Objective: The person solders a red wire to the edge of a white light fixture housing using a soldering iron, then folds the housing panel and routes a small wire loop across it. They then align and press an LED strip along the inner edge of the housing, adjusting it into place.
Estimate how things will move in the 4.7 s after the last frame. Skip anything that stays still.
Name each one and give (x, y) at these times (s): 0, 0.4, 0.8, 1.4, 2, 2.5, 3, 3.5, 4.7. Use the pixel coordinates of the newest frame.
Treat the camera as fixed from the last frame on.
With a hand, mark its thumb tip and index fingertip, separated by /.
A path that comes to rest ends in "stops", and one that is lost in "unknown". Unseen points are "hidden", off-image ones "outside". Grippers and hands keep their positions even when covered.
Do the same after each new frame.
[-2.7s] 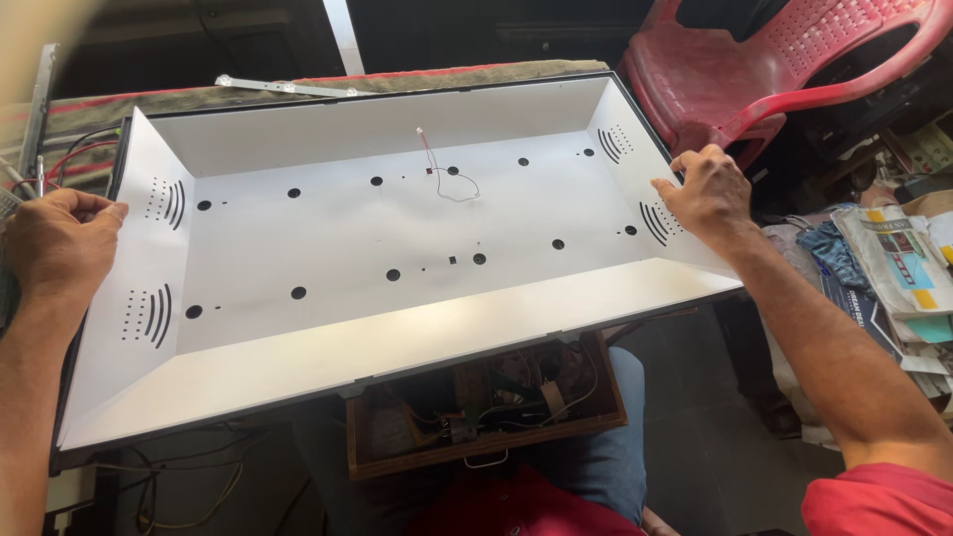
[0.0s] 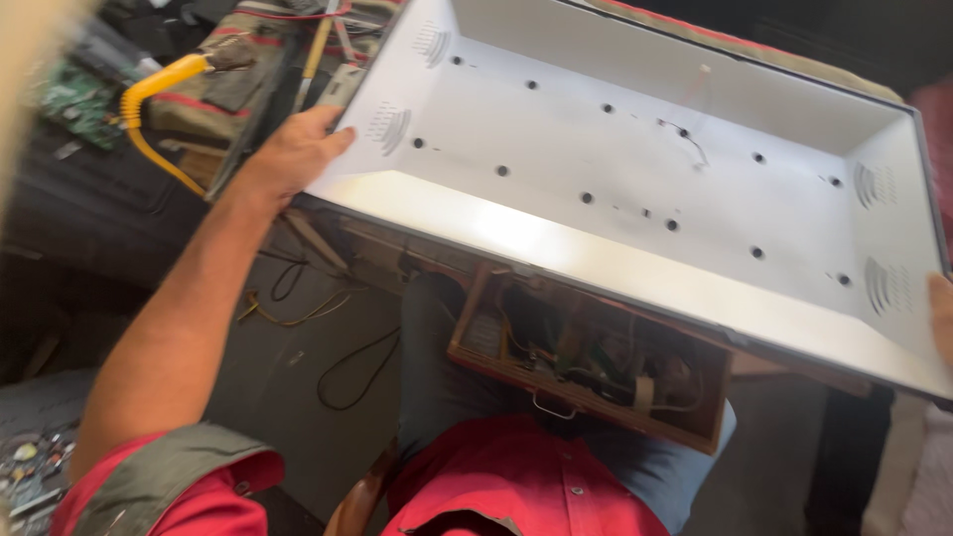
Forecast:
LED strip with round lenses: (581, 0) (581, 0) (581, 0) (581, 0) (581, 0) (581, 0) (581, 0) (635, 29) outside
small red and black wire loop: (691, 131) (691, 131) (691, 131) (680, 79) (637, 64) (667, 78) (666, 87) stops
left hand: (354, 132)/(359, 123) (346, 128)/(361, 126) (428, 140)/(419, 90) (637, 176)/(638, 127) (640, 181)/(641, 131) (558, 83)/(570, 61) (418, 22)/outside outside outside
right hand: (933, 277)/(915, 294) (927, 280)/(943, 289) (792, 203)/(813, 176) (682, 111)/(676, 109) (649, 95)/(648, 81) (674, 118)/(686, 98) (749, 21)/(736, 13) (661, 41)/(667, 40) outside

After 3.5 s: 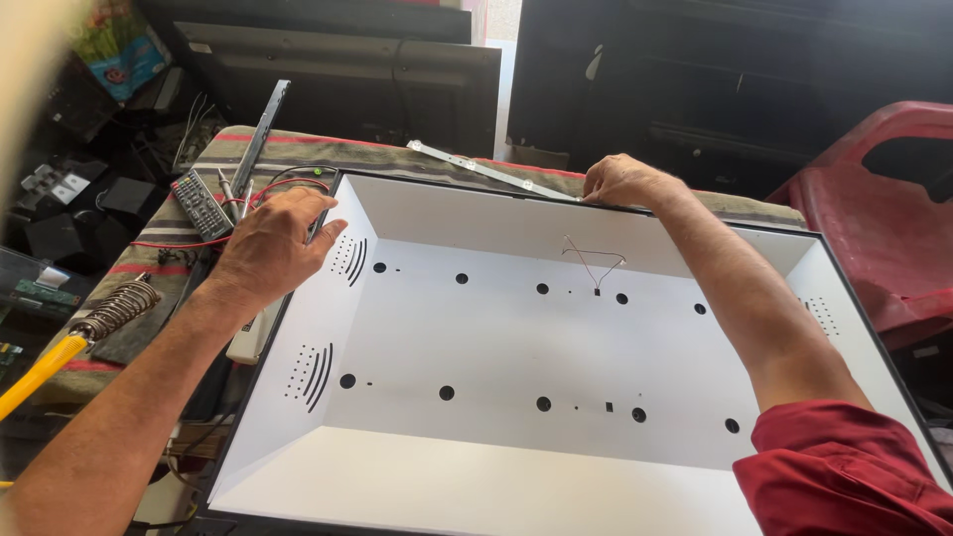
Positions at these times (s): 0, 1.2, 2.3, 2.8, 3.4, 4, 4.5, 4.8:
LED strip with round lenses: (551, 194) (615, 114) (605, 300) (572, 303) (561, 301) (558, 300) (567, 299) (559, 291)
left hand: (344, 229)/(333, 208) (388, 192)/(378, 152) (395, 283)/(399, 264) (377, 271)/(379, 269) (352, 274)/(353, 268) (349, 275)/(351, 269) (358, 277)/(361, 267) (345, 249)/(354, 248)
right hand: (578, 203)/(583, 198) (559, 86)/(559, 81) (589, 310)/(590, 292) (675, 298)/(670, 287) (782, 333)/(770, 323) (788, 332)/(775, 321) (796, 323)/(784, 310) (794, 321)/(793, 310)

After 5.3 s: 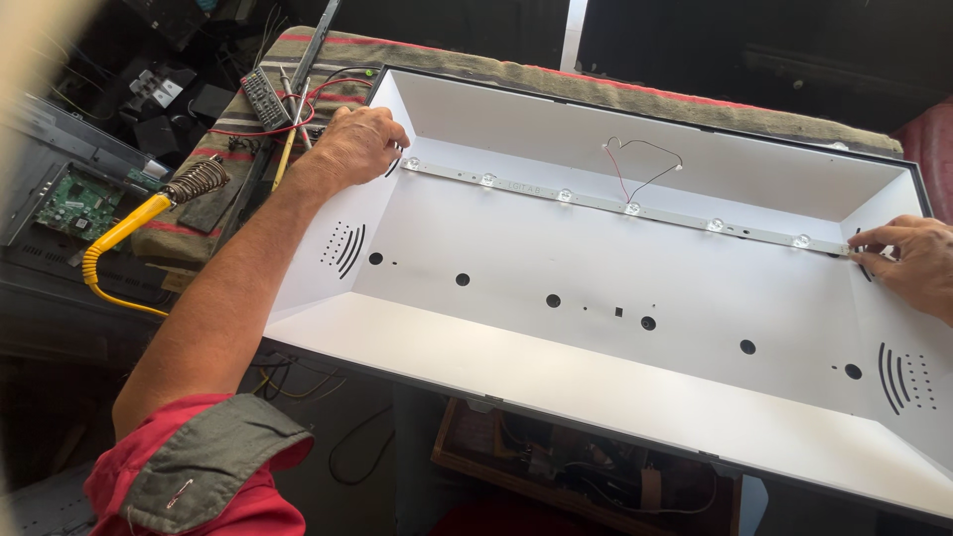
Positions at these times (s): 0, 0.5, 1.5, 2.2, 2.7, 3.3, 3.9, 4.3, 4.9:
LED strip with round lenses: hidden hidden hidden hidden hidden hidden (677, 93) (738, 11) (572, 265)
left hand: (397, 155)/(409, 149) (408, 177)/(411, 170) (400, 174)/(405, 170) (354, 118)/(326, 91) (351, 124)/(340, 113) (549, 102)/(536, 107) (550, 58)/(545, 69) (451, 15)/(446, 1) (378, 237)/(386, 231)
right hand: (850, 254)/(846, 243) (848, 266)/(845, 253) (845, 264)/(833, 251) (861, 169)/(859, 164) (725, 133)/(741, 133) (715, 143)/(720, 133) (748, 91)/(743, 81) (839, 89)/(844, 62) (750, 303)/(739, 284)

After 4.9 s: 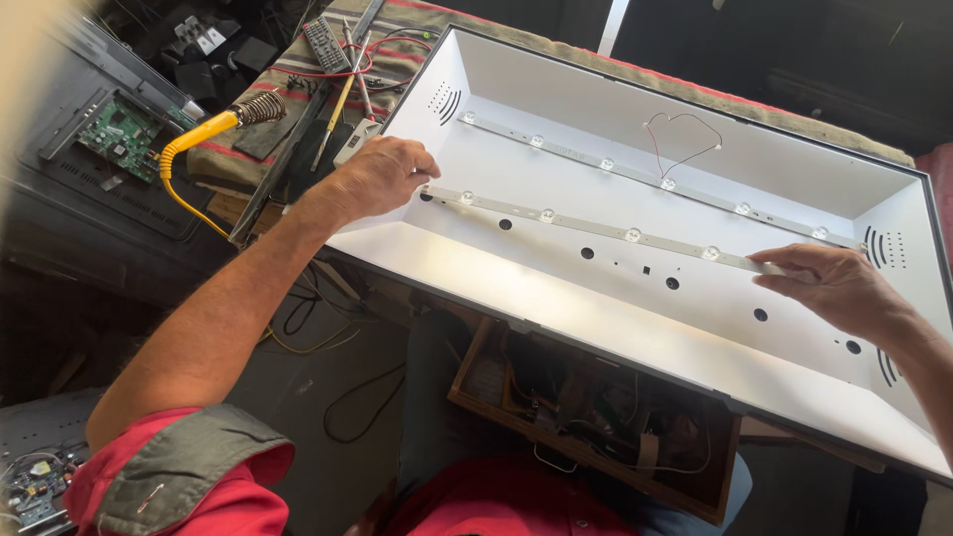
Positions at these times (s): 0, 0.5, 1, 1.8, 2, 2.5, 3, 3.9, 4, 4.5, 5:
LED strip with round lenses: (603, 229) (599, 246) (582, 256) (577, 262) (578, 261) (705, 162) (793, 121) (629, 253) (630, 263) (630, 257) (605, 266)
left hand: (427, 179)/(434, 175) (425, 199)/(429, 193) (407, 206)/(410, 202) (394, 207)/(394, 201) (398, 208)/(398, 202) (436, 198)/(444, 187) (618, 261)/(615, 259) (417, 164)/(420, 157) (422, 177)/(427, 173) (431, 195)/(433, 190) (417, 205)/(415, 185)
right hand: (762, 284)/(753, 268) (748, 301)/(740, 279) (809, 307)/(799, 293) (844, 356)/(841, 339) (842, 363)/(839, 345) outside outside (708, 299)/(695, 299) (709, 302)/(697, 301) (706, 306)/(703, 286) (909, 312)/(917, 304)

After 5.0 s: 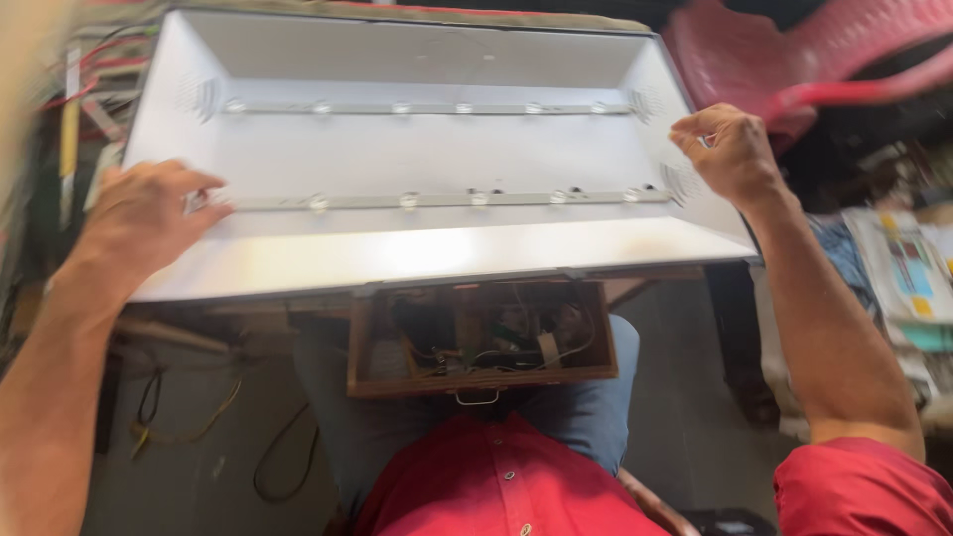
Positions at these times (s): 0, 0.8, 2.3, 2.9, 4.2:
white panel housing with black rim: (439, 153) (436, 138) (414, 95) stops
LED strip with round lenses: (447, 199) (442, 176) (431, 202) (446, 198) (373, 112)
left hand: (225, 210)/(213, 190) (152, 108)/(140, 88) (446, 206)/(445, 167) (427, 222)/(426, 185) (284, 136)/(266, 126)
right hand: (673, 139)/(676, 131) (686, 127)/(689, 141) (483, 178)/(481, 176) (446, 168)/(460, 155) (257, 66)/(265, 68)

